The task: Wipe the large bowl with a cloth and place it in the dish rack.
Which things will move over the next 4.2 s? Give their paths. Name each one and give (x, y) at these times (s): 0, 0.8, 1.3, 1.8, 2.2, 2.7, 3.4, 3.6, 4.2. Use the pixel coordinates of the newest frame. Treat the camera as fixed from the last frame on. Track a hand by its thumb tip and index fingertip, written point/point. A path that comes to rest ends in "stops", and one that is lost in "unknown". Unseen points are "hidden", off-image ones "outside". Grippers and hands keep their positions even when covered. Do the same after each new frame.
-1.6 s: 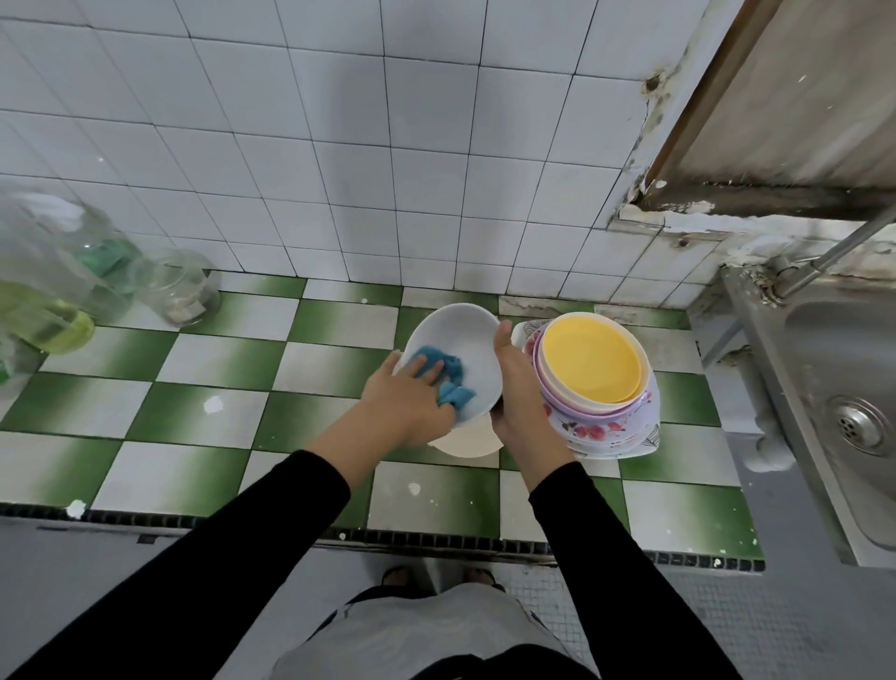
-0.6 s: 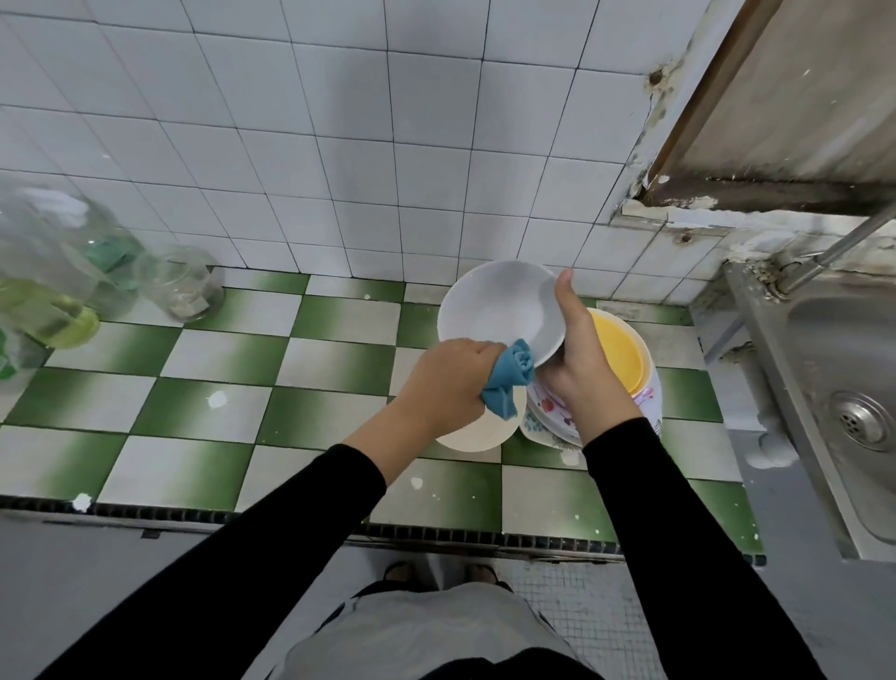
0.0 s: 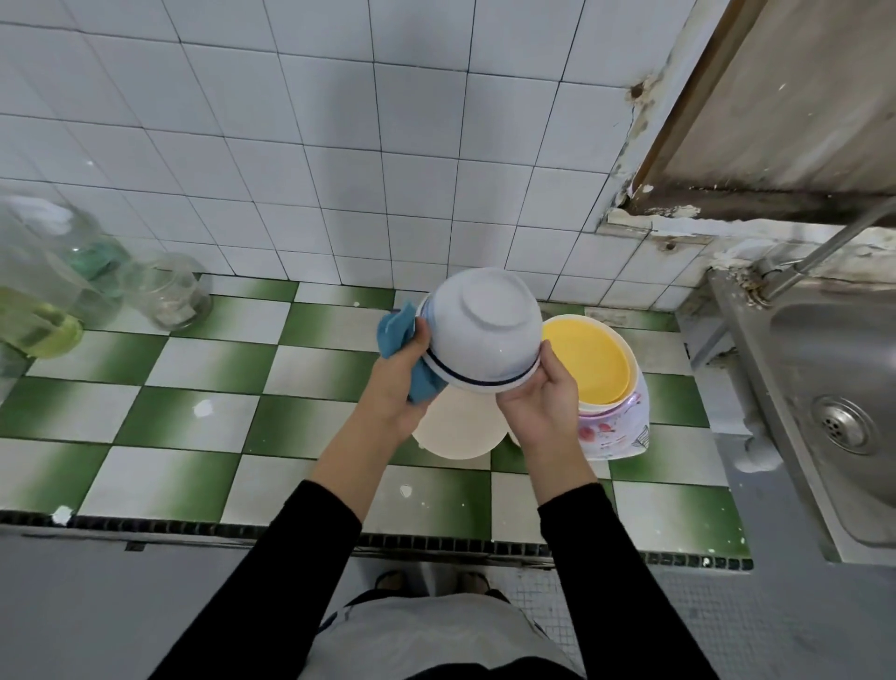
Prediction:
blue cloth: (403, 344) (443, 316) (467, 318) (411, 334) (488, 354) (471, 319) (432, 334) (464, 346) (484, 335)
white bowl with blue stripes: (480, 329) (481, 359) (491, 365) (497, 327) (496, 346) (486, 366) (501, 343) (505, 339) (499, 372)
left hand: (429, 326)/(433, 317) (466, 319)/(474, 312) (480, 341)/(474, 290) (428, 325)/(441, 318) (491, 397)/(500, 337) (478, 339)/(477, 291) (453, 338)/(453, 321) (479, 370)/(465, 313) (500, 352)/(493, 309)
right hand: (534, 342)/(512, 326) (510, 323)/(489, 344) (513, 318)/(490, 343) (558, 311)/(531, 303) (537, 329)/(501, 318) (507, 319)/(479, 328) (554, 350)/(530, 332) (553, 345)/(520, 329) (505, 329)/(483, 333)

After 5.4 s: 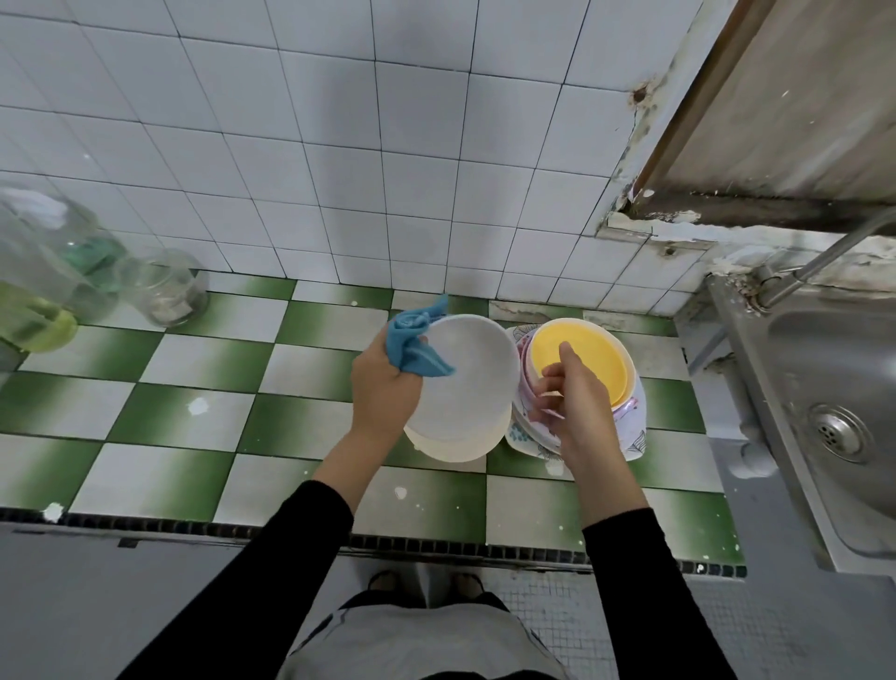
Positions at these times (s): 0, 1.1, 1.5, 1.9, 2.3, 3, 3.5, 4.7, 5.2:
blue cloth: (416, 341) (421, 343) (473, 335) (510, 368) (458, 355) (478, 384) (431, 342) outside outside
white bowl with blue stripes: (461, 377) (500, 384) (500, 376) (489, 364) (495, 368) (475, 351) (517, 357) outside outside
left hand: (417, 345)/(416, 321) (432, 349)/(427, 341) (477, 369)/(491, 312) (521, 404)/(539, 387) (469, 406)/(481, 346) (464, 404)/(486, 397) (425, 337)/(439, 329) outside outside
right hand: (562, 347)/(538, 373) (541, 360)/(491, 364) (536, 354)/(476, 358) (544, 344)/(493, 350) (535, 347)/(480, 346) (521, 336)/(470, 343) (562, 343)/(528, 343) outside outside

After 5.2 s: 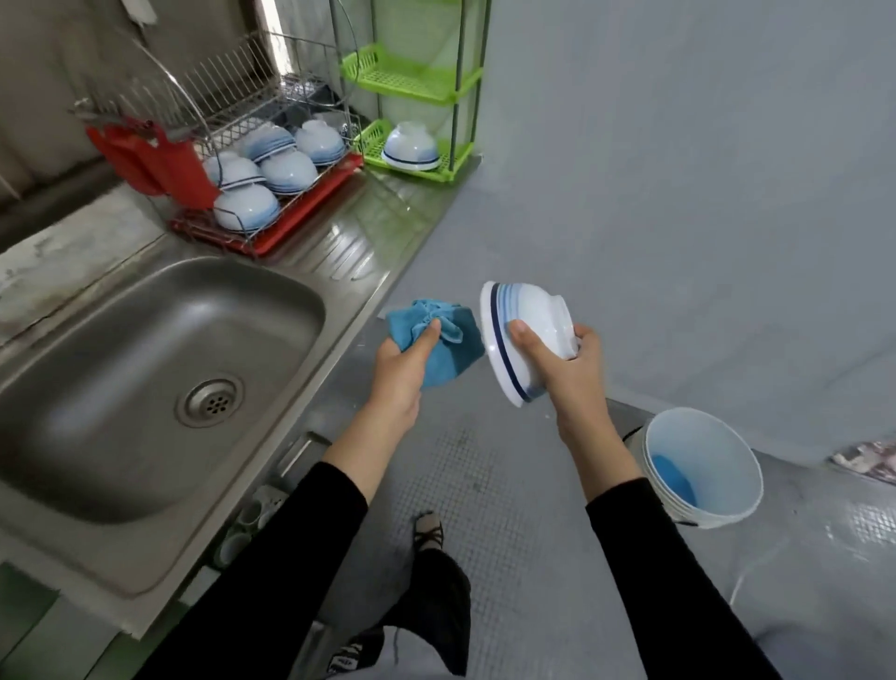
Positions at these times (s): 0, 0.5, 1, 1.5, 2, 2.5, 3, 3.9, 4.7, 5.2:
blue cloth: (437, 338) (405, 189) (366, 154) (360, 144) (361, 141) (350, 173) (290, 301) outside outside hidden
white bowl with blue stripes: (526, 341) (476, 199) (413, 156) (403, 134) (401, 141) (407, 144) (407, 144) hidden hidden hidden
left hand: (437, 323)/(435, 319) (407, 172)/(399, 175) (371, 147)/(360, 148) (366, 140)/(355, 139) (366, 136)/(354, 137) (355, 169)/(342, 172) (299, 293)/(282, 301) outside outside unknown
right hand: (514, 326)/(553, 323) (464, 173)/(500, 181) (401, 130)/(432, 136) (398, 116)/(404, 127) (403, 120)/(396, 143) (385, 152)/(394, 140) (316, 274)/(317, 278) outside outside outside

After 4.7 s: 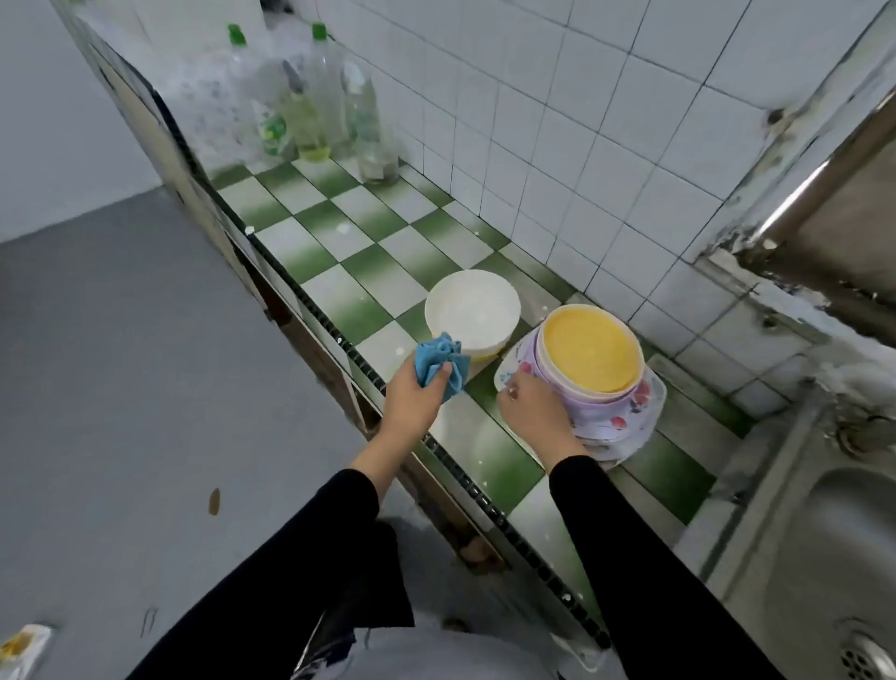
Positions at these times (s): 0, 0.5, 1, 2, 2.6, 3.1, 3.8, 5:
blue cloth: (441, 362) (411, 273) (413, 247) (416, 256) (415, 239) (417, 237) (425, 259) (437, 252)
large cream bowl: (472, 311) (472, 311) (471, 306) (473, 307) (472, 275) (472, 289) (533, 279) (541, 271)
left hand: (446, 364)/(440, 352) (413, 268)/(413, 259) (413, 241)/(412, 239) (413, 245)/(410, 241) (432, 238)/(428, 235) (421, 255)/(427, 229) (433, 252)/(429, 246) (440, 242)/(439, 241)
right hand: (507, 391)/(511, 393) (451, 326)/(518, 317) (411, 315)/(508, 292) (429, 317)/(487, 303) (421, 289)/(484, 269) (477, 294)/(512, 304) (522, 311)/(564, 296) (526, 293)/(582, 282)

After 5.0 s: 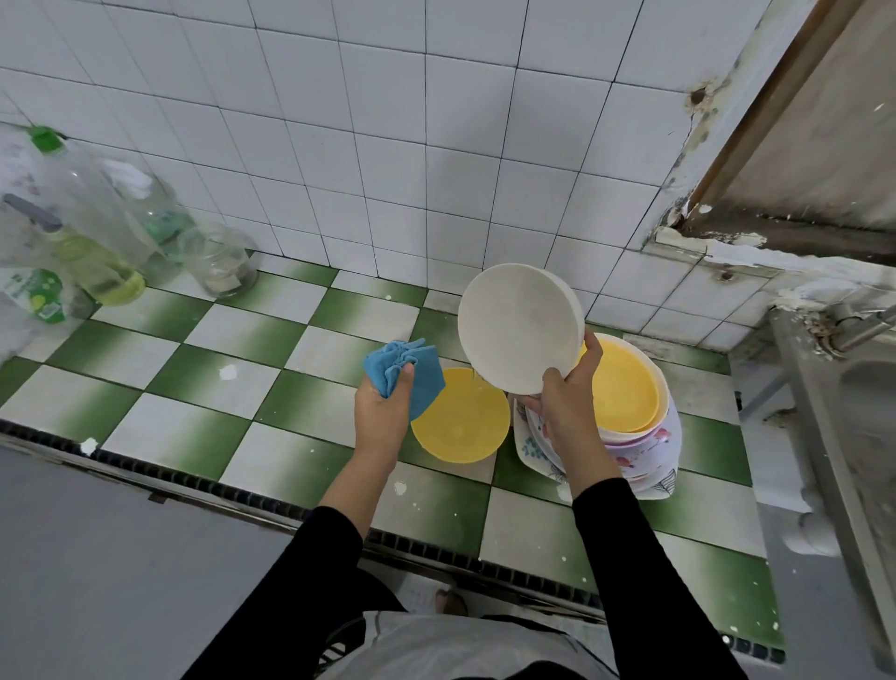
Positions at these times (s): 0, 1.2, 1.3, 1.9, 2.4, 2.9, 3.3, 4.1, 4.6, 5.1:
blue cloth: (406, 372) (409, 375) (409, 375) (471, 315) (548, 381) (524, 333) (539, 409) (532, 329) (535, 412) (504, 305)
large cream bowl: (521, 328) (506, 330) (508, 330) (516, 346) (515, 355) (508, 353) (525, 360) (490, 363) (520, 363) (497, 369)
left hand: (404, 359)/(399, 355) (408, 362)/(401, 357) (407, 362)/(402, 358) (476, 335)/(477, 310) (565, 407)/(572, 409) (550, 382)/(542, 323) (532, 420)/(525, 434) (567, 376)/(557, 314) (532, 418)/(523, 434) (514, 359)/(511, 295)
right hand: (534, 368)/(581, 327) (534, 365)/(559, 326) (536, 369)/(562, 330) (567, 341)/(527, 358) (582, 328)/(547, 356) (580, 324)/(552, 338) (603, 322)/(571, 334) (575, 326)/(531, 328) (601, 325)/(567, 337) (573, 327)/(528, 331)

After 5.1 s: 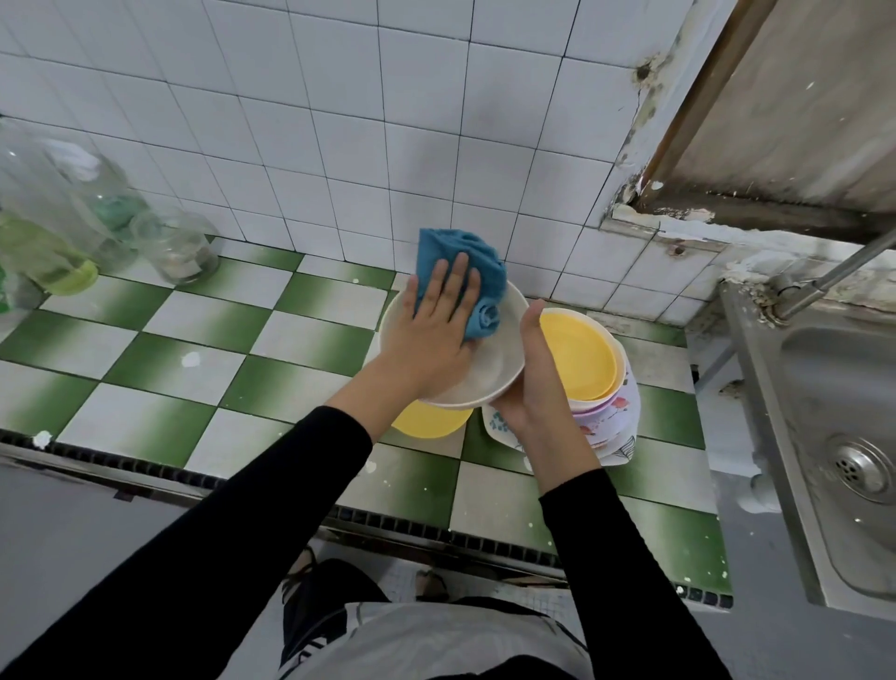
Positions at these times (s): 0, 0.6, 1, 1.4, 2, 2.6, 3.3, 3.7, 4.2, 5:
blue cloth: (463, 278) (458, 326) (513, 377) (459, 314) (511, 386) (423, 327) (425, 299) (486, 299) (490, 296) (431, 298)
large cream bowl: (458, 341) (480, 331) (486, 328) (441, 344) (499, 324) (481, 323) (514, 318) (495, 354) (496, 356) (500, 316)
left hand: (475, 330)/(470, 268) (475, 362)/(472, 332) (520, 373)/(526, 398) (498, 347)/(467, 297) (509, 410)/(510, 390) (465, 325)/(464, 302) (443, 325)/(445, 317) (475, 332)/(485, 265) (490, 289)/(487, 255) (412, 295)/(439, 288)
right hand: (528, 296)/(489, 304) (539, 298)/(523, 301) (560, 305)/(540, 292) (493, 307)/(485, 303) (584, 290)/(557, 295) (560, 326)/(496, 337) (566, 304)/(546, 296) (527, 310)/(509, 334) (523, 305)/(502, 328) (564, 318)/(548, 302)

